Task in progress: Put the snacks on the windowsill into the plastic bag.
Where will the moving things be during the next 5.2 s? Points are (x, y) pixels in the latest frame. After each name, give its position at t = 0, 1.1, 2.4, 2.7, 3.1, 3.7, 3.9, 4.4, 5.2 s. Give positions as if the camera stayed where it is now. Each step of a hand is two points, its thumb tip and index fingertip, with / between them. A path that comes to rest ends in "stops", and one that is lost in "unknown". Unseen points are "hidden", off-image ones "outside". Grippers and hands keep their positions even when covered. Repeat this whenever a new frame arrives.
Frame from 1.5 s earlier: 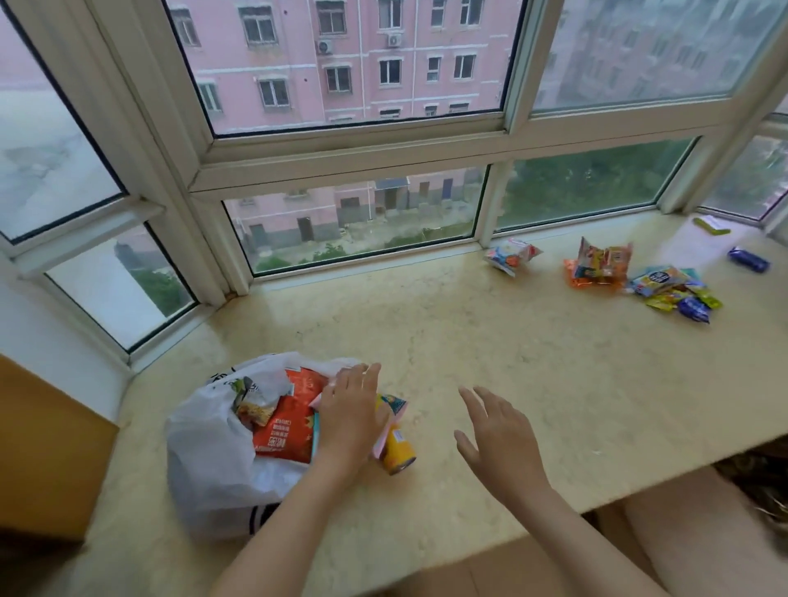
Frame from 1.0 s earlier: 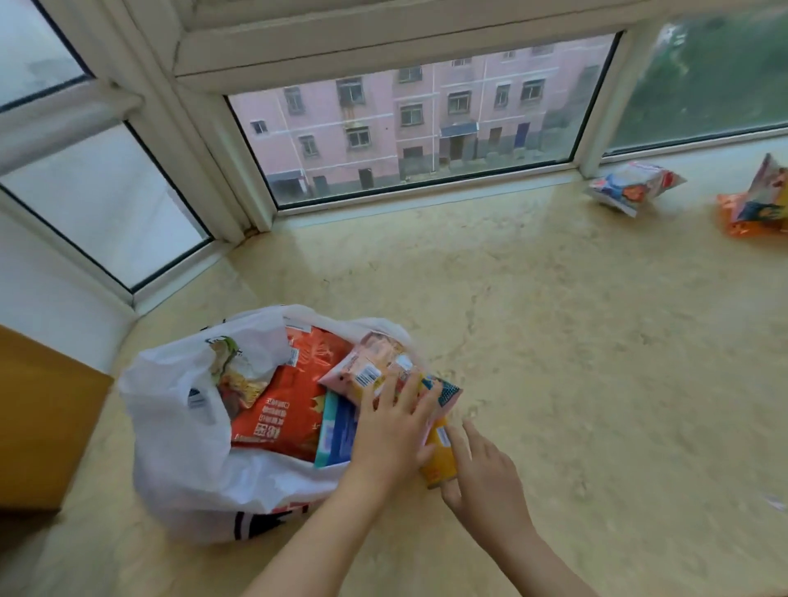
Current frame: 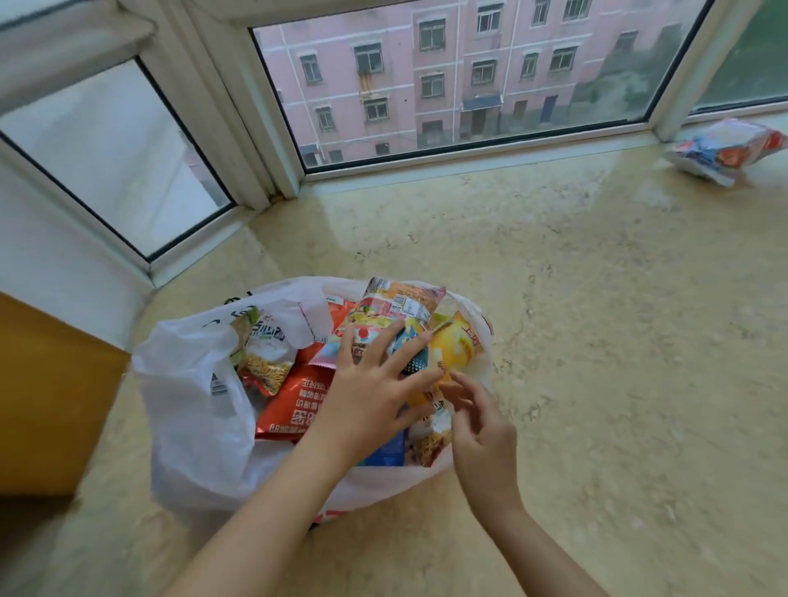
white plastic shopping bag: (265, 406) (279, 412) (313, 376) stops
pink printed snack bag: (384, 326) (382, 339) (416, 313) (413, 312) (421, 316) (387, 305) stops
left hand: (430, 406)/(434, 372) (448, 428)/(440, 364) (455, 379)/(447, 298) (450, 380)/(451, 299) (419, 381)/(416, 327) unknown
right hand: (460, 409)/(447, 369) (484, 323)/(490, 283) (568, 240)/(577, 145) (547, 246)/(565, 146) (618, 266)/(604, 195) unknown

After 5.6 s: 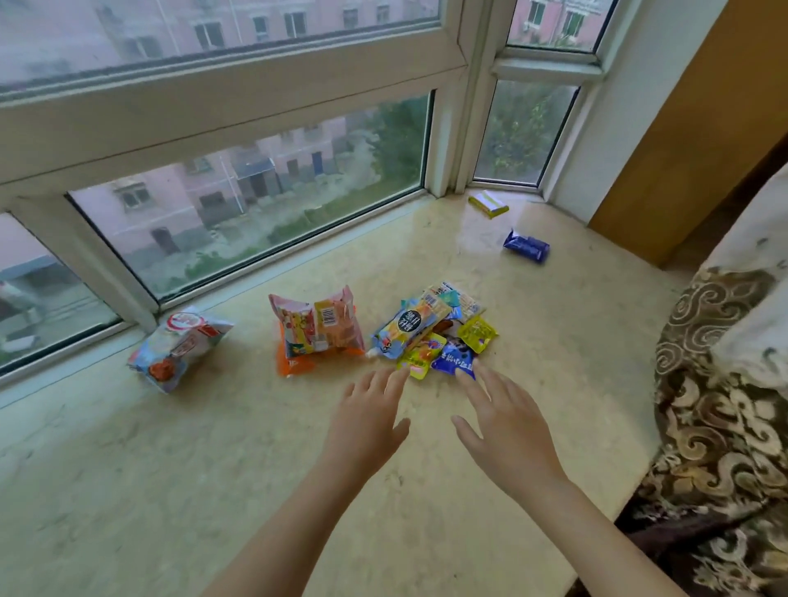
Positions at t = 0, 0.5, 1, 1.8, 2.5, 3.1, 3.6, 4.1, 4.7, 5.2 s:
small yellow snack pouch: (422, 354) (434, 344) (411, 382) (383, 416) (233, 542) hidden hidden hidden hidden hidden
blue cookie packet: (456, 358) (449, 360) (454, 387) (433, 416) (338, 534) hidden hidden hidden hidden hidden
left hand: (415, 407)/(408, 352) (429, 374)/(432, 343) (416, 392)/(412, 378) (395, 416)/(385, 386) (248, 531)/(222, 497) unknown
right hand: (456, 431)/(464, 385) (444, 374)/(447, 341) (437, 396)/(455, 375) (432, 425)/(453, 388) (349, 552)/(359, 481) unknown

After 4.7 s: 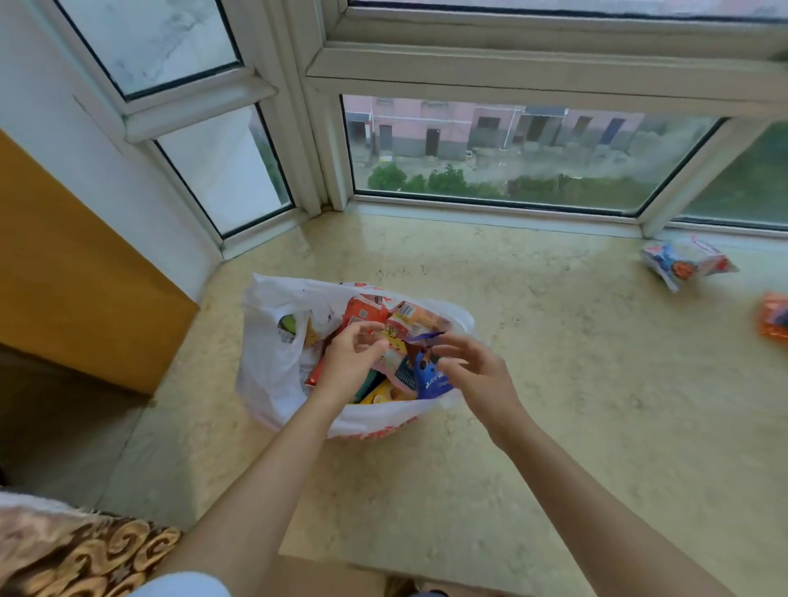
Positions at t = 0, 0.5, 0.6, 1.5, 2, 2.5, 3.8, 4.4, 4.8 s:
left hand: (386, 340)/(384, 327) (624, 402)/(622, 394) (711, 448)/(694, 413) outside outside outside outside outside outside
right hand: (444, 364)/(437, 338) (732, 478)/(737, 447) outside outside outside outside outside outside outside

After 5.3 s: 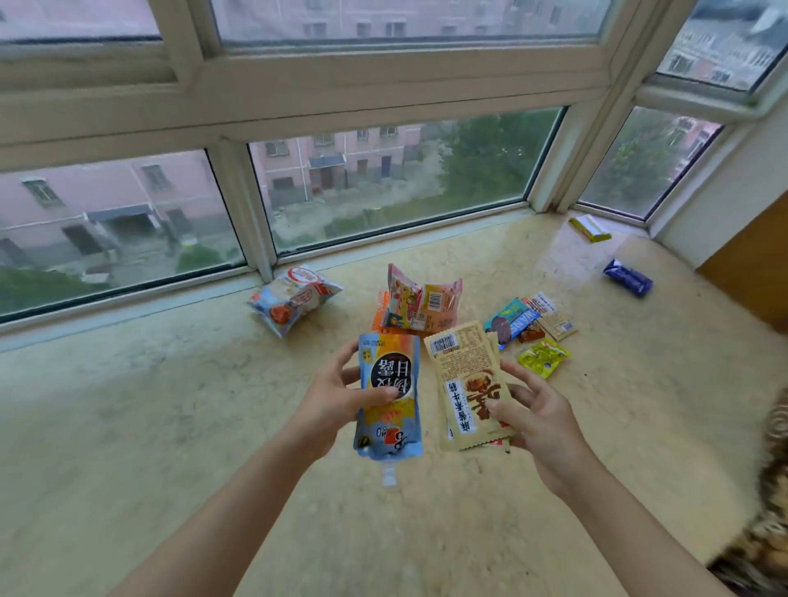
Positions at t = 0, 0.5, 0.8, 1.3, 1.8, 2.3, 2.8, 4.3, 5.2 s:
blue spouted drink pouch: (389, 396) outside hidden hidden hidden hidden outside outside outside
pair of beige flat snack packets: (469, 385) outside outside hidden hidden hidden outside outside outside
left hand: (398, 397)/(376, 342) outside/(272, 475) unknown
right hand: (486, 406)/(492, 362) outside/(537, 557) outside unknown

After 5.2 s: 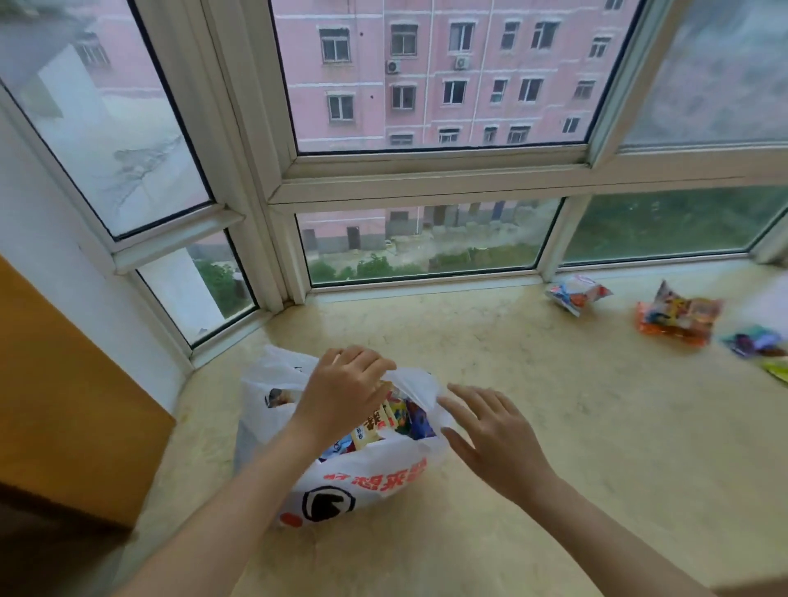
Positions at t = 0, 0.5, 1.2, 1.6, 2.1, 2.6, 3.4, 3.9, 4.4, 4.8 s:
single beige flat snack packet: outside outside outside outside outside outside (765, 317) (778, 303) (784, 294) (786, 291)
yellow-green snack pouch: (777, 369) (777, 369) (777, 369) (777, 369) (777, 369) (777, 369) (754, 345) (761, 328) (764, 316) (774, 309)
left hand: (390, 382)/(389, 371) (625, 432)/(610, 385) outside outside outside outside outside outside outside outside
right hand: (447, 426)/(444, 402) (721, 486)/(711, 444) outside outside outside outside outside outside outside outside

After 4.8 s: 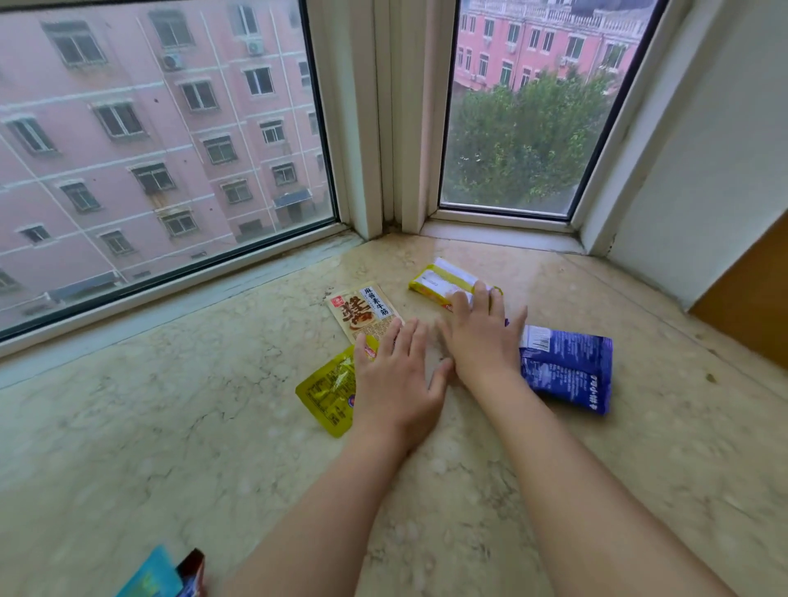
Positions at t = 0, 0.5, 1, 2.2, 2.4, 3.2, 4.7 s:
single beige flat snack packet: (364, 318) (345, 384) outside outside outside hidden hidden
yellow and white snack packet: (452, 286) (434, 377) outside outside outside hidden hidden
yellow-green snack pouch: (335, 388) (293, 488) outside outside outside hidden hidden
dark blue snack packet: (564, 366) (583, 477) (570, 528) (570, 528) (570, 528) (570, 528) hidden
left hand: (449, 358)/(426, 318) (423, 430)/(393, 382) outside outside outside unknown
right hand: (442, 314)/(457, 294) (436, 426)/(436, 396) outside outside outside unknown

